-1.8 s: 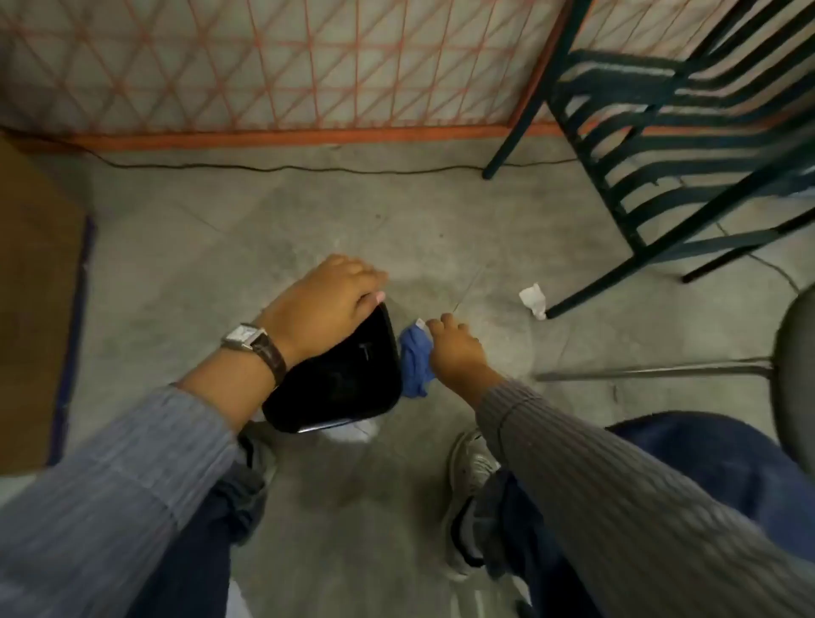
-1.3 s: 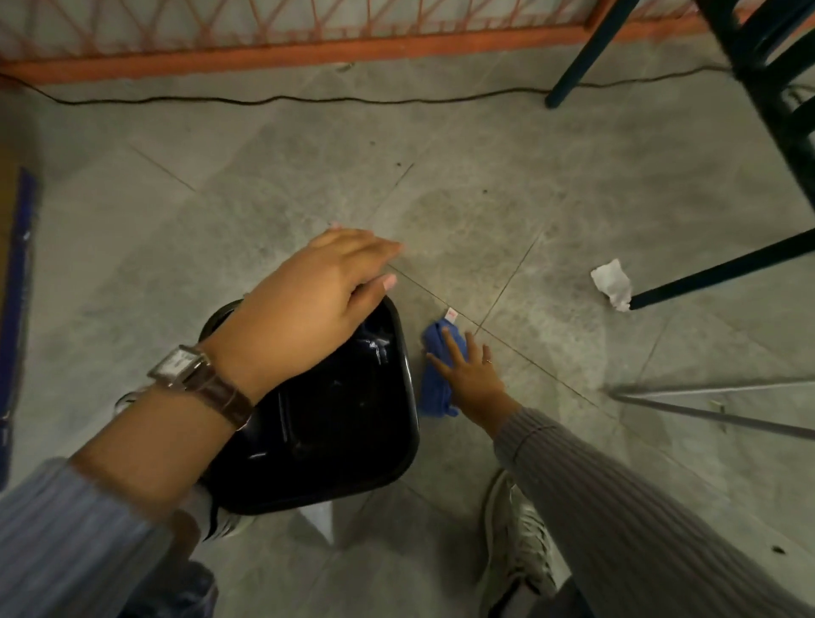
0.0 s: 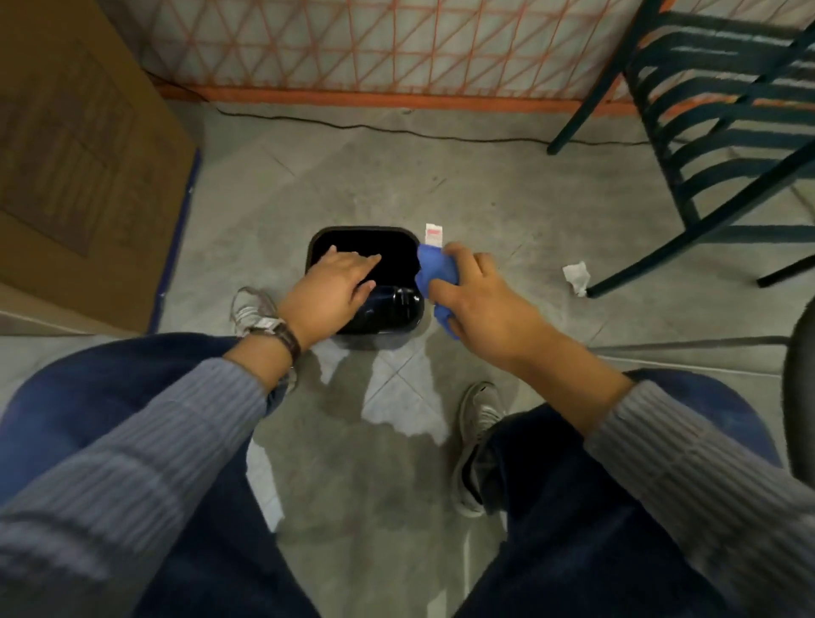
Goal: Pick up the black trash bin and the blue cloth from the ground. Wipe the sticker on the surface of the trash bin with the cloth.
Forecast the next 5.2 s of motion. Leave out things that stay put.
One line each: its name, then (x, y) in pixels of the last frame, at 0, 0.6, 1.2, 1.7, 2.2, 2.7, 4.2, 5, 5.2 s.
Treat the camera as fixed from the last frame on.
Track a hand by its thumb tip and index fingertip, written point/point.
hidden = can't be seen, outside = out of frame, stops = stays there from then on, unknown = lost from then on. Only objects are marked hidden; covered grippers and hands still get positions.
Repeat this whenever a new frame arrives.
black plastic trash bin: (369, 283) (365, 280) (365, 270) (396, 156) (498, 218) (492, 213) (461, 202) (466, 195) (475, 196)
blue cloth with white tag: (438, 280) (446, 325) (478, 246) (795, 262) (694, 370) (650, 343) (598, 312) (595, 249) (628, 252)
left hand: (372, 282)/(377, 256) (363, 341)/(381, 314) (359, 216)/(379, 191) outside outside outside outside outside outside
right hand: (454, 317)/(443, 303) (416, 320)/(434, 307) (463, 223)/(471, 195) outside (660, 339)/(776, 262) (639, 323)/(674, 267) (604, 285)/(634, 224) (589, 235)/(621, 174) (664, 207)/(664, 165)

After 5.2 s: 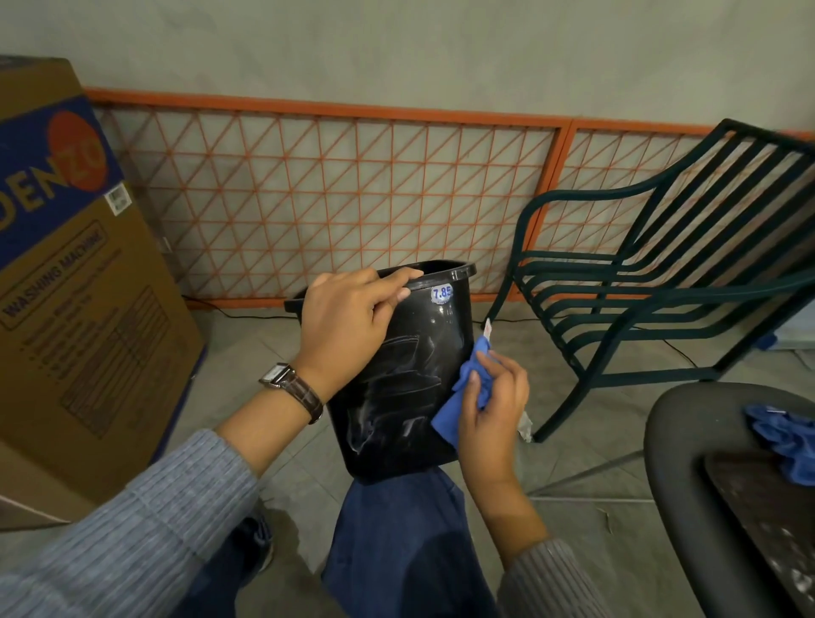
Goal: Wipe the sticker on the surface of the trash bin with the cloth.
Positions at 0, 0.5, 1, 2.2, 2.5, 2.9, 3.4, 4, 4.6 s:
blue cloth with white tag: (463, 392) (445, 364) (442, 370) (444, 370) (433, 369) (432, 390) (446, 416) (436, 420) (465, 422)
right hand: (473, 372)/(475, 353) (446, 352)/(455, 328) (439, 362)/(443, 338) (438, 362)/(436, 339) (424, 362)/(424, 339) (425, 384)/(425, 360) (439, 409)/(434, 386) (430, 417)/(424, 392) (457, 419)/(453, 398)

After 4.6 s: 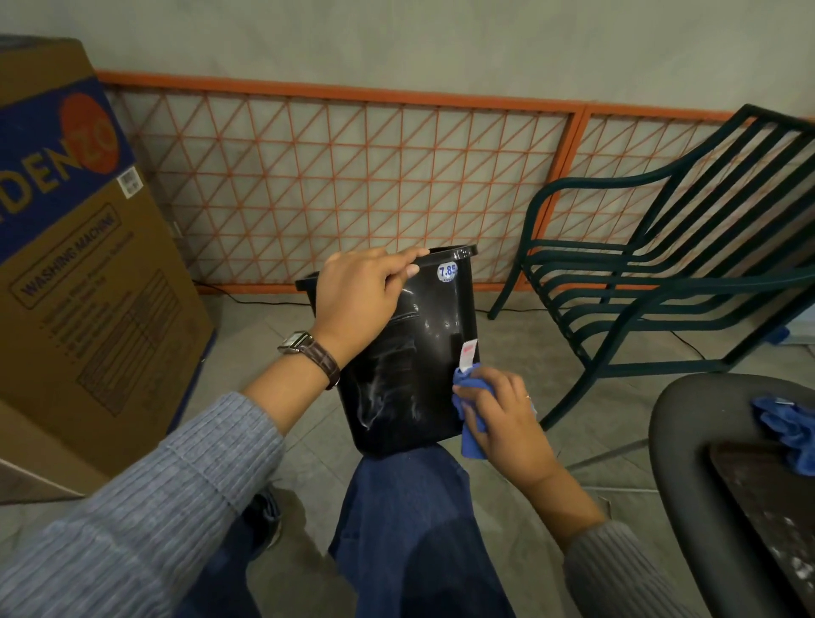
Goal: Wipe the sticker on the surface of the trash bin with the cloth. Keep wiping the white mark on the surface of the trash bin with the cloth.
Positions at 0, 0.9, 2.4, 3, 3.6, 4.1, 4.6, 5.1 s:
blue cloth with white tag: (471, 405) (492, 331) (456, 348) (478, 326) (459, 333) (463, 313) (434, 297) (425, 316)
left hand: (412, 262)/(425, 242) (384, 272)/(398, 255) (391, 262)/(402, 251) (393, 261)/(403, 252) (389, 261)/(401, 252) (395, 261)/(403, 252) (398, 258)/(408, 251) (389, 259)/(400, 247)
right hand: (464, 402)/(460, 381) (471, 335)/(487, 269) (460, 359)/(444, 332) (469, 339)/(471, 316) (451, 338)/(456, 322) (461, 301)/(467, 287) (425, 288)/(432, 287) (415, 313)/(419, 302)

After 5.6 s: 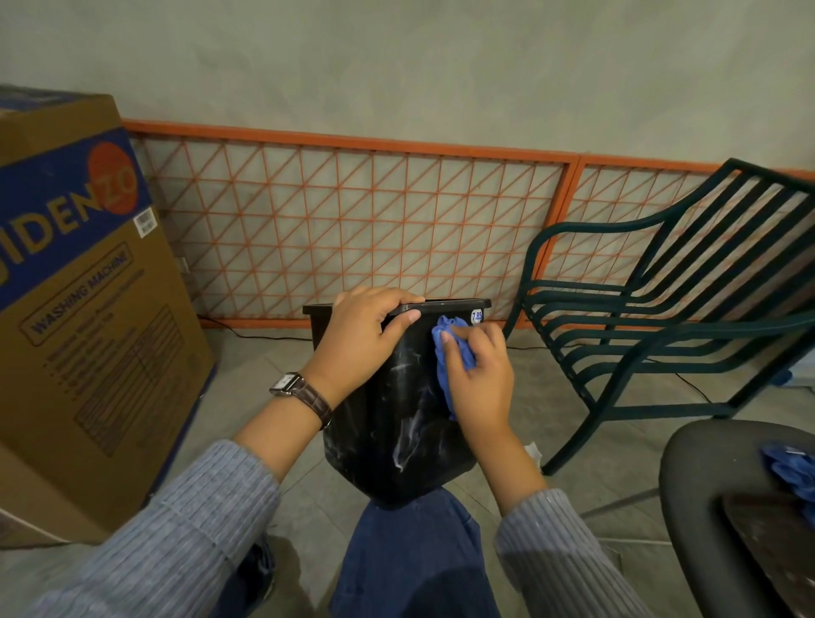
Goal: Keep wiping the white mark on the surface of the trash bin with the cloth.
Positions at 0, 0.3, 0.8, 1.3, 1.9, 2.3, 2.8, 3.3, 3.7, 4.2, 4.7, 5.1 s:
blue cloth with white tag: (451, 354) (450, 361) (432, 359) (413, 385) (445, 371) (460, 403) (459, 426) (439, 459) (435, 459) (438, 439) (435, 401) (421, 389)
left hand: (418, 308)/(424, 296) (401, 308)/(413, 295) (394, 308)/(401, 298) (391, 309)/(399, 298) (392, 309)/(400, 300) (385, 309)/(393, 298) stops
right hand: (447, 334)/(449, 334) (439, 347)/(443, 346) (423, 348)/(427, 347) (403, 388)/(407, 381) (437, 360)/(439, 360) (451, 395)/(458, 400) (448, 422)/(456, 423) (429, 472)/(440, 465) (424, 470)/(434, 465) (424, 442)/(434, 436) (427, 392)/(433, 390) (413, 385)/(419, 383)

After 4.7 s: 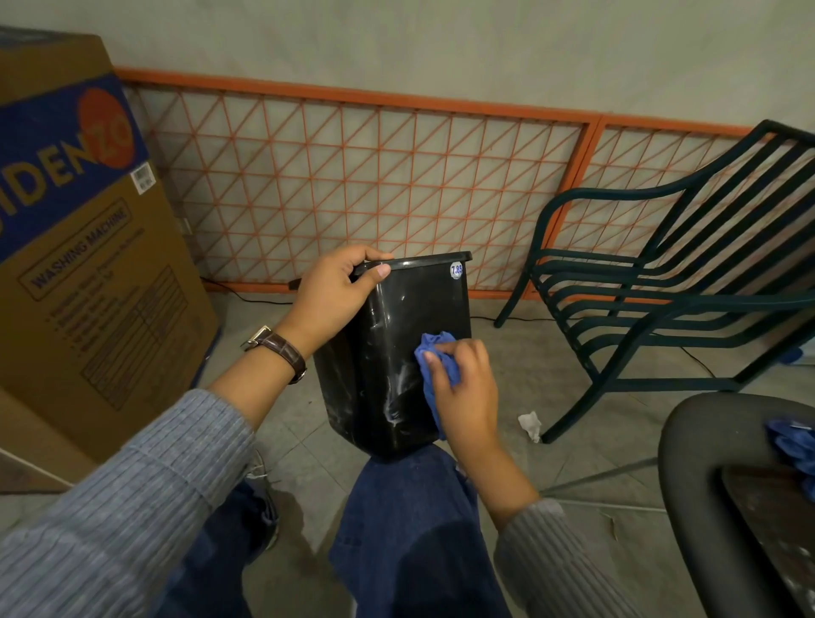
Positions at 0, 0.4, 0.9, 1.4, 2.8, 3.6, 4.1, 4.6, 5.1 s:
blue cloth with white tag: (436, 364) (421, 352) (425, 355) (429, 350) (387, 412) (424, 318) (439, 311) (427, 338) (397, 356)
right hand: (427, 354)/(434, 353) (413, 347)/(419, 345) (419, 352)/(422, 346) (425, 338)/(429, 340) (372, 442)/(370, 419) (411, 305)/(423, 304) (428, 301)/(437, 300) (421, 324)/(426, 328) (385, 352)/(396, 349)

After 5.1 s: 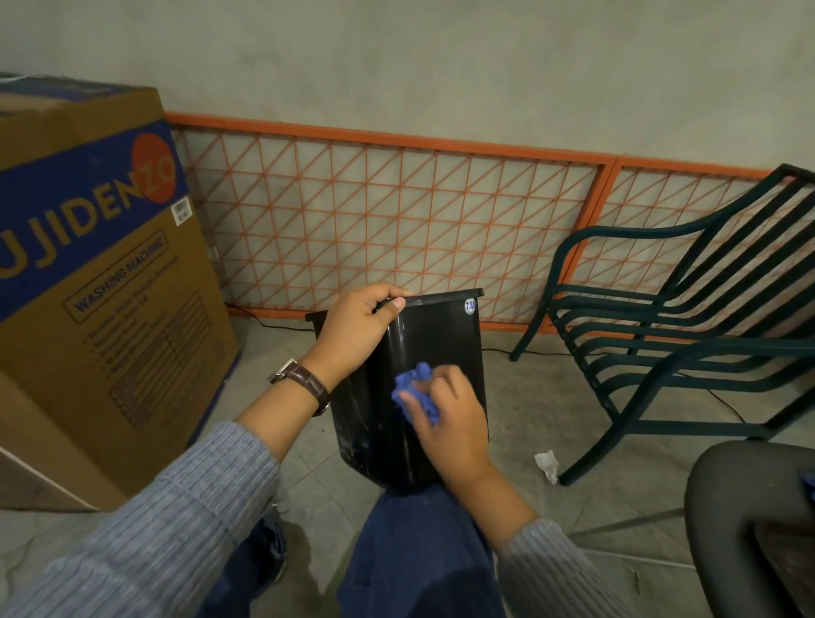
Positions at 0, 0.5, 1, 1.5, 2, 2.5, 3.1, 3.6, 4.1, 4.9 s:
black plastic trash bin: (405, 387) (399, 388) (395, 405) (392, 403) (394, 404) (396, 401) (385, 403) (390, 404) stops
blue cloth with white tag: (415, 391) (414, 415) (476, 364) (493, 357) (476, 341) (468, 344) (442, 366) (441, 348) (428, 341) (438, 358)
left hand: (400, 298)/(412, 294) (399, 300)/(410, 291) (460, 303)/(450, 265) (383, 303)/(403, 276) (397, 301)/(413, 283) (403, 303)/(415, 287) (394, 308)/(404, 289) (400, 306)/(413, 290) stops
right hand: (404, 387)/(414, 384) (400, 419)/(411, 406) (438, 365)/(453, 300) (479, 331)/(503, 326) (464, 354)/(472, 320) (455, 356)/(463, 326) (430, 389)/(423, 360) (429, 361)/(435, 338) (415, 348)/(420, 326) (429, 360)/(431, 345)

